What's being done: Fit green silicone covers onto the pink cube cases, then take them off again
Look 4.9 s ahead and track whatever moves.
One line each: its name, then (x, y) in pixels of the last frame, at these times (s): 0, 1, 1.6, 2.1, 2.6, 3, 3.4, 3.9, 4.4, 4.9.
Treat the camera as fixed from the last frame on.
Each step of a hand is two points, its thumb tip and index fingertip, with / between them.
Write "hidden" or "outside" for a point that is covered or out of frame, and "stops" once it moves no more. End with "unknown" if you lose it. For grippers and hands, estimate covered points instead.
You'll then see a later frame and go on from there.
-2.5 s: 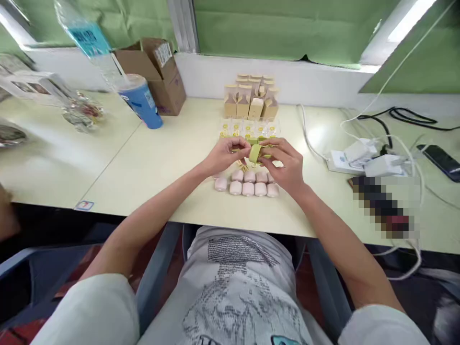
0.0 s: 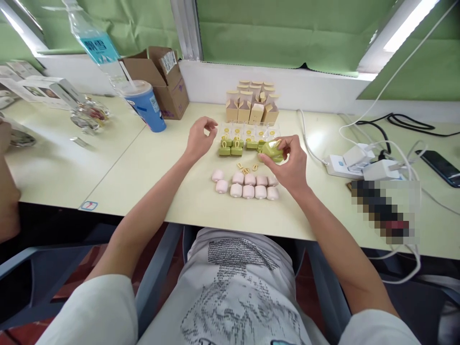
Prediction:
green silicone cover: (272, 150) (249, 152) stops
green silicone cover: hidden hidden hidden (263, 153) (237, 142) (231, 132) (236, 136) (242, 144) stops
small yellow ring loop: hidden hidden hidden (255, 169) (255, 169) (255, 167) (258, 141) (246, 139) (244, 140) hidden
left hand: (217, 130)/(216, 129) (223, 143)/(223, 142) (221, 142)/(224, 141) (211, 134)/(219, 133) (248, 153)/(243, 131) (241, 143)/(234, 124) (243, 148)/(234, 128) (246, 158)/(242, 137) (244, 157)/(244, 135) (242, 156)/(242, 138)
right hand: (259, 156)/(275, 147) (251, 161)/(250, 152) (248, 159)/(248, 142) (271, 160)/(266, 158) (242, 145)/(245, 148) (259, 167)/(258, 166) (261, 144)/(260, 146) (250, 140)/(246, 142) (247, 144)/(242, 146) (240, 145)/(240, 147)

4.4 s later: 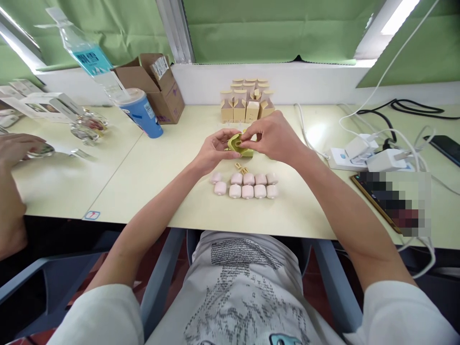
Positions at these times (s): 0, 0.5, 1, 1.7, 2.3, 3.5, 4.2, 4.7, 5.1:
green silicone cover: (236, 144) (235, 144) (232, 148) (233, 147) (231, 140) (231, 141) (236, 137) stops
left hand: (241, 157)/(239, 135) (238, 156)/(238, 137) (234, 156)/(236, 145) (230, 150)/(237, 143) (229, 147)/(231, 140) (229, 146)/(233, 138) (235, 141)/(235, 141) (234, 139)/(233, 136) (232, 131)/(225, 140)
right hand: (243, 143)/(238, 145) (235, 145)/(236, 147) (237, 147)/(237, 149) (232, 151)/(231, 146) (241, 143)/(230, 145) (232, 151)/(232, 146) (238, 147)/(238, 144) (234, 145)/(232, 138) (234, 143)/(222, 123)

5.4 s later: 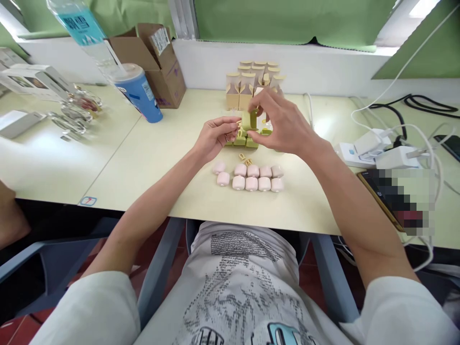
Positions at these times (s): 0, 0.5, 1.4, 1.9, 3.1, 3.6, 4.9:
green silicone cover: (249, 120) (279, 123) hidden hidden (267, 132) (267, 132) hidden
green silicone cover: hidden (267, 135) (265, 135) (252, 126) (233, 126) (232, 126) (237, 129)
left hand: (240, 124)/(238, 121) (236, 130)/(237, 124) (239, 132)/(240, 129) (250, 132)/(252, 118) (246, 127)/(241, 117) (245, 127)/(241, 117) (250, 146)/(248, 119)
right hand: (246, 131)/(238, 110) (272, 132)/(265, 113) (273, 133)/(268, 133) (258, 130)/(255, 135) (271, 124)/(264, 129) (270, 122)/(261, 119) unknown

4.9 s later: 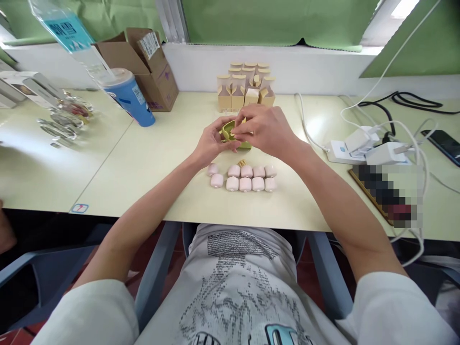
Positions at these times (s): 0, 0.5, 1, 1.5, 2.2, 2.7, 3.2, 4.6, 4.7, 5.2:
green silicone cover: (229, 131) (229, 138) (226, 135) (223, 143) (222, 139) (220, 137) (220, 136) (240, 129) (241, 129) (247, 135)
left hand: (242, 147)/(240, 120) (245, 156)/(246, 132) (240, 144)/(234, 143) (230, 133)/(231, 147) (222, 122)/(239, 140) (217, 121)/(233, 141) (205, 109)/(225, 145) (238, 129)/(229, 145) (237, 126)/(227, 144) (240, 130)/(232, 145)

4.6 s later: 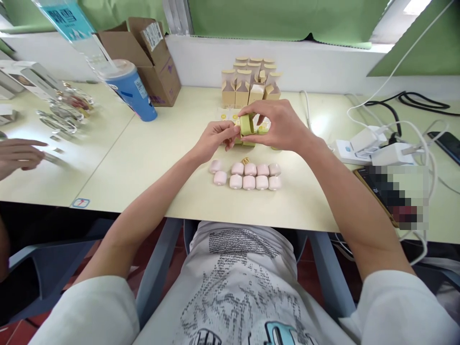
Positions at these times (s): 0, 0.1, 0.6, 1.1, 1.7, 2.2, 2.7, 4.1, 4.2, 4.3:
green silicone cover: (247, 125) (247, 124) (253, 132) (277, 111) (266, 136) (261, 140) (263, 142) (261, 142) hidden hidden
green silicone cover: hidden hidden hidden (279, 133) hidden hidden hidden (255, 121) (243, 127) (235, 125)
left hand: (245, 124)/(234, 141) (244, 122)/(232, 141) (247, 126)/(237, 142) (235, 114)/(228, 130) (215, 135)/(215, 122) (219, 136)/(221, 127) (220, 136)/(223, 128) (253, 144)/(246, 113) (255, 146)/(247, 116) (249, 134)/(240, 116)
right hand: (239, 138)/(234, 118) (238, 139)/(234, 118) (239, 141)/(238, 120) (265, 120)/(258, 107) (267, 141)/(257, 135) (265, 145)/(256, 136) (267, 142)/(258, 129) (265, 116)/(263, 108) (252, 123)/(248, 113) (244, 123)/(242, 116)

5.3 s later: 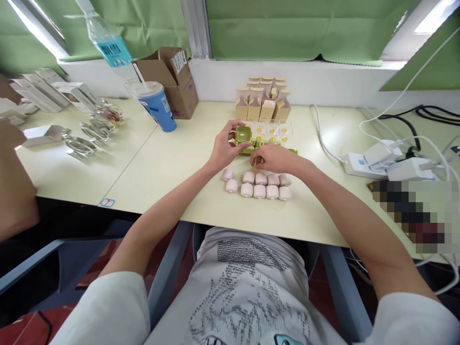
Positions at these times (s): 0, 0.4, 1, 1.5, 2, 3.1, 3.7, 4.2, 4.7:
green silicone cover: (243, 134) (244, 135) (251, 142) (249, 144) (248, 145) (246, 152) stops
small yellow ring loop: (257, 162) (257, 155) (251, 134) hidden hidden hidden hidden hidden hidden
left hand: (254, 142)/(244, 127) (254, 141)/(244, 127) (264, 154)/(253, 137) (264, 158)/(253, 139) (255, 150)/(250, 147) (253, 141)/(243, 154) (255, 135)/(248, 154) (253, 135)/(244, 154) (249, 128)/(246, 150)
right hand: (261, 164)/(254, 169) (264, 156)/(256, 160) (253, 136)/(252, 138) (259, 142)/(253, 146) (253, 145)/(248, 151) (248, 150)/(248, 153) (252, 151)/(251, 154) (250, 145)/(247, 149) (249, 144)/(245, 149)

